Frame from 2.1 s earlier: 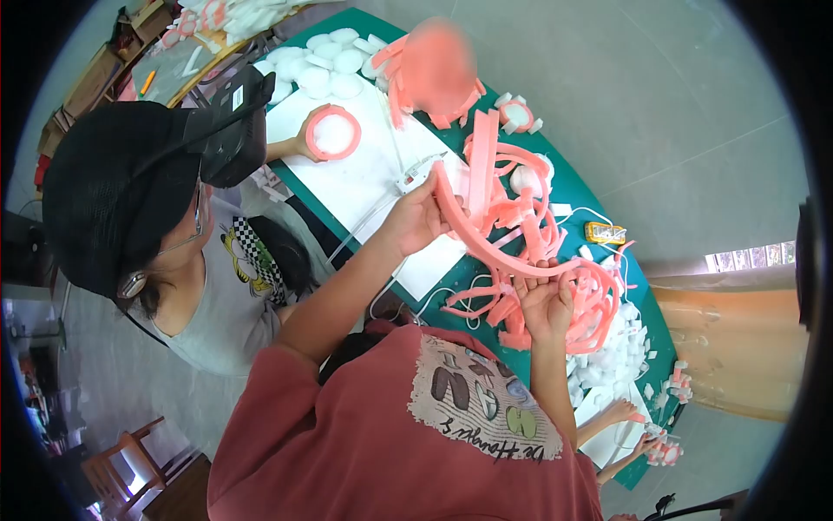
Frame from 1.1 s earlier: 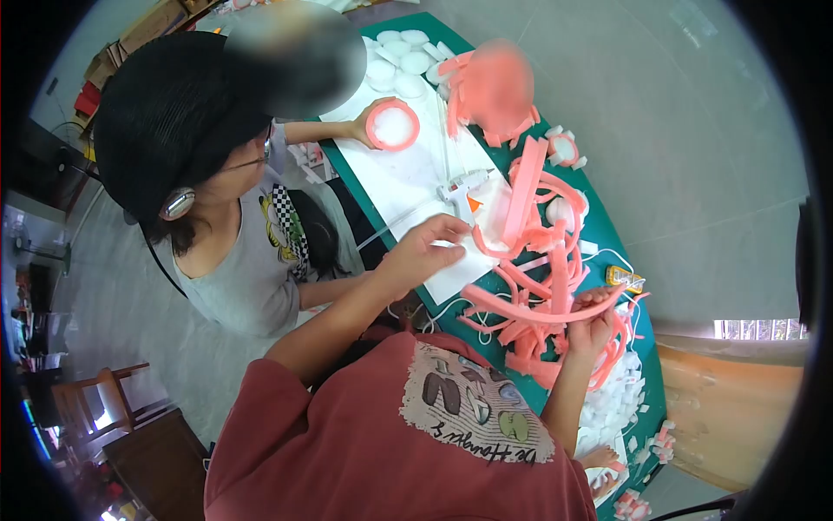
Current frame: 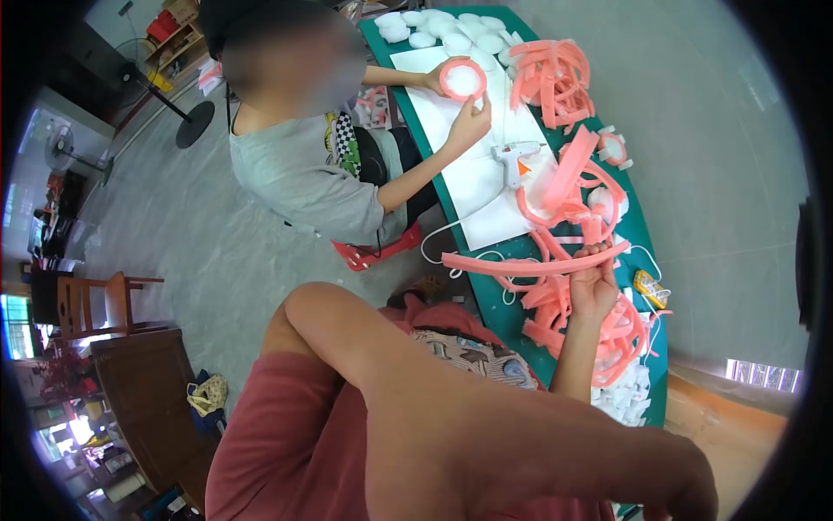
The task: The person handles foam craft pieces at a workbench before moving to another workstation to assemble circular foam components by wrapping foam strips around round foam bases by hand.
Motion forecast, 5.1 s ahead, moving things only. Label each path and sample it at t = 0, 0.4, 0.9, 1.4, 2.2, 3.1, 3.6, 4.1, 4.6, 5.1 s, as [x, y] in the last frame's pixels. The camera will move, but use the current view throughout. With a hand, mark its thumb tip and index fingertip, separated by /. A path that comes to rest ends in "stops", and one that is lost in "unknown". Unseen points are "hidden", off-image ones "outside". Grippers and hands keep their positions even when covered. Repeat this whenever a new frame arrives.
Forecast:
pink foam strip: [536, 268] [527, 278] [516, 277] [523, 283] [605, 130] [564, 218] [549, 214] [550, 230] [536, 234] [502, 230]
left hand: outside/[669, 475] [294, 461]/[530, 453] [207, 398]/[352, 409] [205, 377]/[347, 410] [344, 320]/[390, 299] [486, 297]/[512, 285] [500, 277]/[512, 275] [533, 240]/[534, 245] [526, 243]/[530, 249] [501, 246]/[506, 248]
right hand: [613, 257]/[609, 244] [605, 261]/[603, 249] [590, 248]/[585, 236] [599, 257]/[595, 245] [637, 159]/[635, 146] [619, 263]/[616, 249] [602, 261]/[600, 251] [575, 284]/[578, 279] [539, 301]/[553, 288] [539, 330]/[541, 320]

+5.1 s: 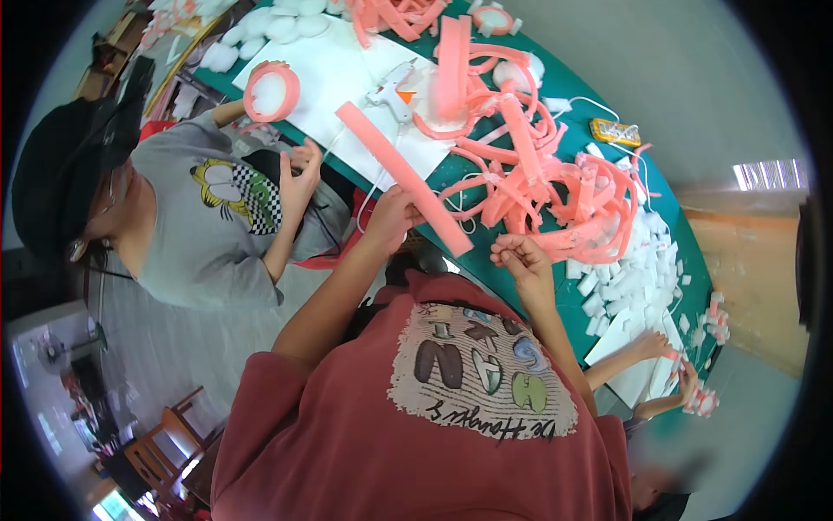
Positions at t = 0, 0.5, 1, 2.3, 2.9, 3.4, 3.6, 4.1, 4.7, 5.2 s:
pink foam strip: [405, 176] [392, 151] [435, 139] [437, 139] [427, 162] stops
pink foam strip: [522, 141] [522, 141] [521, 137] [595, 183] [574, 189] [557, 186] [545, 230] [501, 198] [483, 189] [482, 138]
left hand: [415, 191]/[422, 189] [388, 178]/[390, 169] [427, 170]/[425, 148] [433, 146]/[428, 115] [509, 163]/[520, 159] [486, 159]/[478, 144] [496, 160]/[518, 162] [482, 138]/[489, 148] [467, 124]/[476, 131] [390, 91]/[410, 91]
right hand: [504, 253]/[499, 242] [491, 248]/[483, 240] [530, 162]/[549, 133] [636, 171]/[636, 161] [647, 218]/[653, 205] [653, 236]/[641, 220] [642, 222]/[629, 229] [559, 153]/[546, 165] [528, 137]/[520, 159] [577, 132]/[563, 127]

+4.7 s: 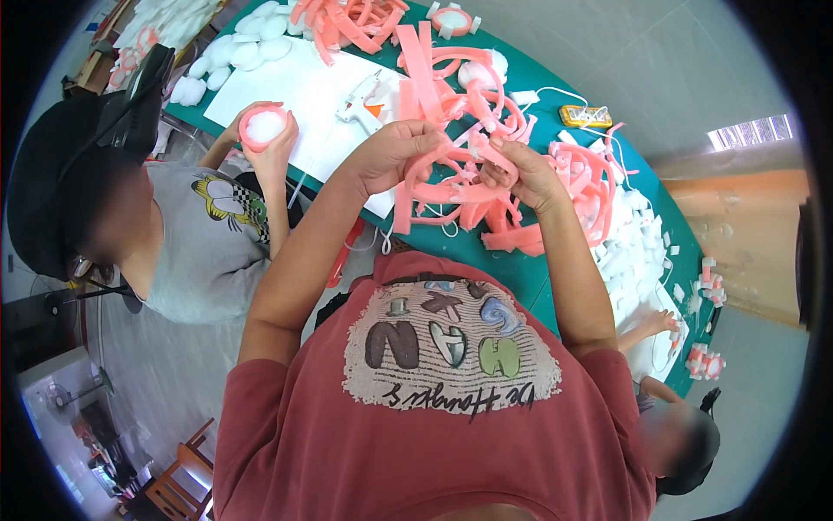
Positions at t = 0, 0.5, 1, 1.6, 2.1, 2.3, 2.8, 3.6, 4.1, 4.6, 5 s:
pink foam strip: [459, 193] [452, 142] [444, 156] [361, 140] [370, 133] [373, 136] [370, 140] [364, 145] [361, 141] [407, 158] [425, 142]
left hand: [435, 135]/[445, 140] [360, 111]/[379, 108] [384, 131]/[381, 119] [337, 115]/[335, 111] [359, 100]/[347, 94] [362, 89]/[349, 88] [332, 109]/[346, 121] [328, 113]/[324, 123] [329, 115]/[315, 123] [368, 137]/[353, 129] [342, 152]/[350, 150]
right hand: [495, 139]/[491, 161] [544, 126]/[529, 123] [500, 109]/[510, 88] [365, 93]/[335, 84] [371, 93]/[359, 85] [373, 91]/[360, 80] [397, 84]/[390, 65] [381, 145]/[373, 132] [378, 149]/[364, 132] [439, 110]/[438, 114] [481, 124]/[475, 111]

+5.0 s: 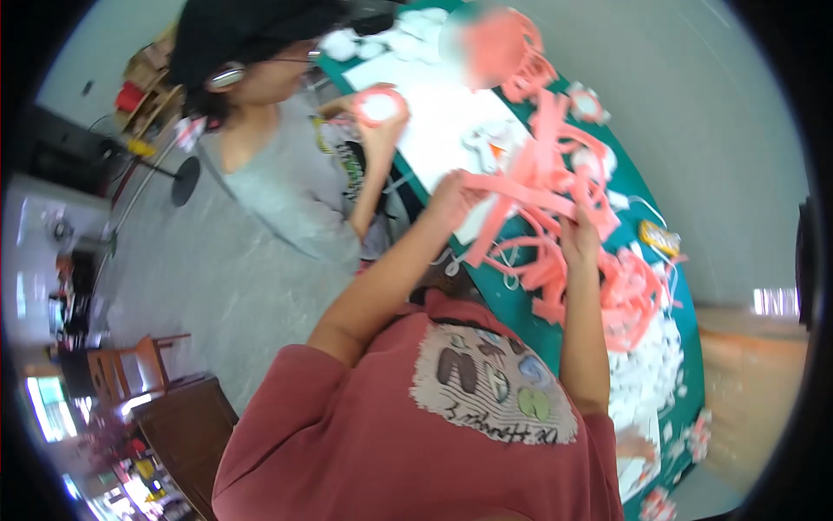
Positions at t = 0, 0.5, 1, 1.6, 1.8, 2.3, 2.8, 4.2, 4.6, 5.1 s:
left hand: [463, 169]/[470, 171] [456, 176]/[467, 179] [461, 167]/[470, 171] [506, 232]/[511, 236] [499, 273]/[503, 274] [438, 353]/[439, 349] [213, 384]/[212, 375] [163, 285]/[166, 289] [154, 204]/[156, 206] [184, 135]/[185, 138]
right hand: [581, 204]/[579, 191] [581, 208]/[578, 198] [581, 209]/[579, 199] [636, 247]/[643, 253] [655, 278]/[668, 277] [488, 334]/[484, 333] [288, 372]/[286, 363] [224, 198]/[228, 199] [220, 162]/[224, 165] [243, 55]/[244, 46]

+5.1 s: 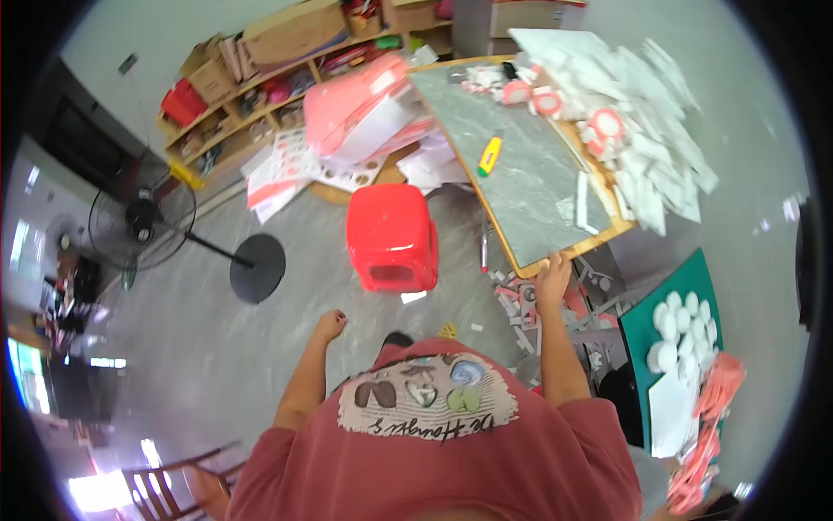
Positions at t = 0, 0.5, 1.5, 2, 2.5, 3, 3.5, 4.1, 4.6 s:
yellow utility knife: [489, 156] [489, 156] [492, 155] [524, 163] [536, 171] [536, 171] [537, 173] [574, 212] [574, 212]
round pink and white foam piece: [515, 92] [515, 92] [515, 92] [515, 92] [515, 92] [517, 93] [514, 86] [540, 104] [556, 126]
small white foam block: hidden hidden hidden hidden hidden hidden [494, 98] [515, 114] [514, 115]
left hand: [347, 324]/[343, 322] [353, 317]/[351, 319] [499, 146]/[483, 146] [525, 149]/[527, 147] [508, 96]/[504, 82] [510, 90]/[507, 86] [502, 77]/[504, 79] [525, 91]/[527, 97] [519, 108]/[522, 111]
right hand: [543, 271]/[552, 255] [519, 252]/[538, 234] [522, 238]/[540, 224] [532, 225]/[543, 217] [533, 226]/[544, 217] [538, 217]/[549, 211] [518, 152]/[523, 143] [545, 128]/[545, 132] [562, 124]/[557, 126]

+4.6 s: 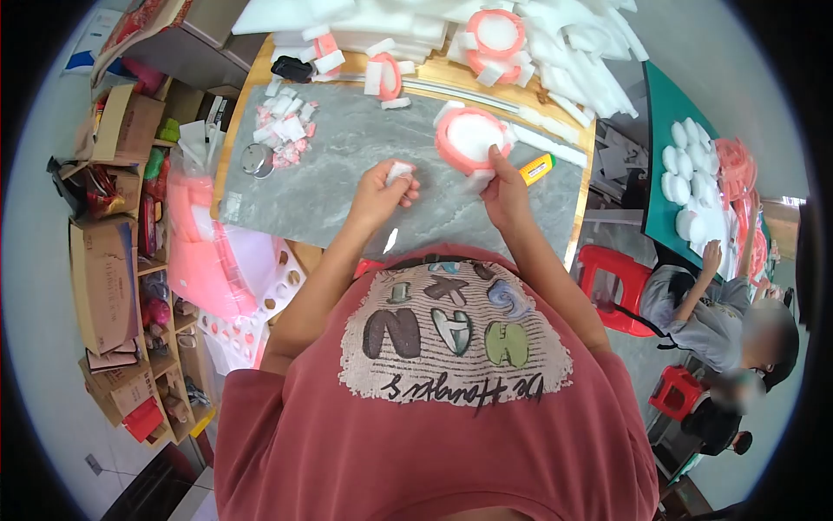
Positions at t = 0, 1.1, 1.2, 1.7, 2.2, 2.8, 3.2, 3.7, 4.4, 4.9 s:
round pink and white foam piece: [471, 138] [495, 170] [492, 172] [512, 181] [461, 180] [459, 190] stops
small white foam block: [449, 111] [453, 142] [449, 145] [363, 133] stops
left hand: [410, 177]/[413, 171] [430, 174]/[401, 123] [435, 177]/[410, 122] [369, 159]/[371, 135] [336, 369]/[345, 368] unknown
right hand: [493, 148]/[480, 146] [525, 173]/[502, 166] [522, 173]/[500, 167] [531, 180]/[511, 168] [482, 192]/[481, 179] [485, 224]/[489, 205] [467, 308]/[461, 299] [483, 343]/[486, 337] [489, 315]/[487, 312] [488, 267]/[480, 240]

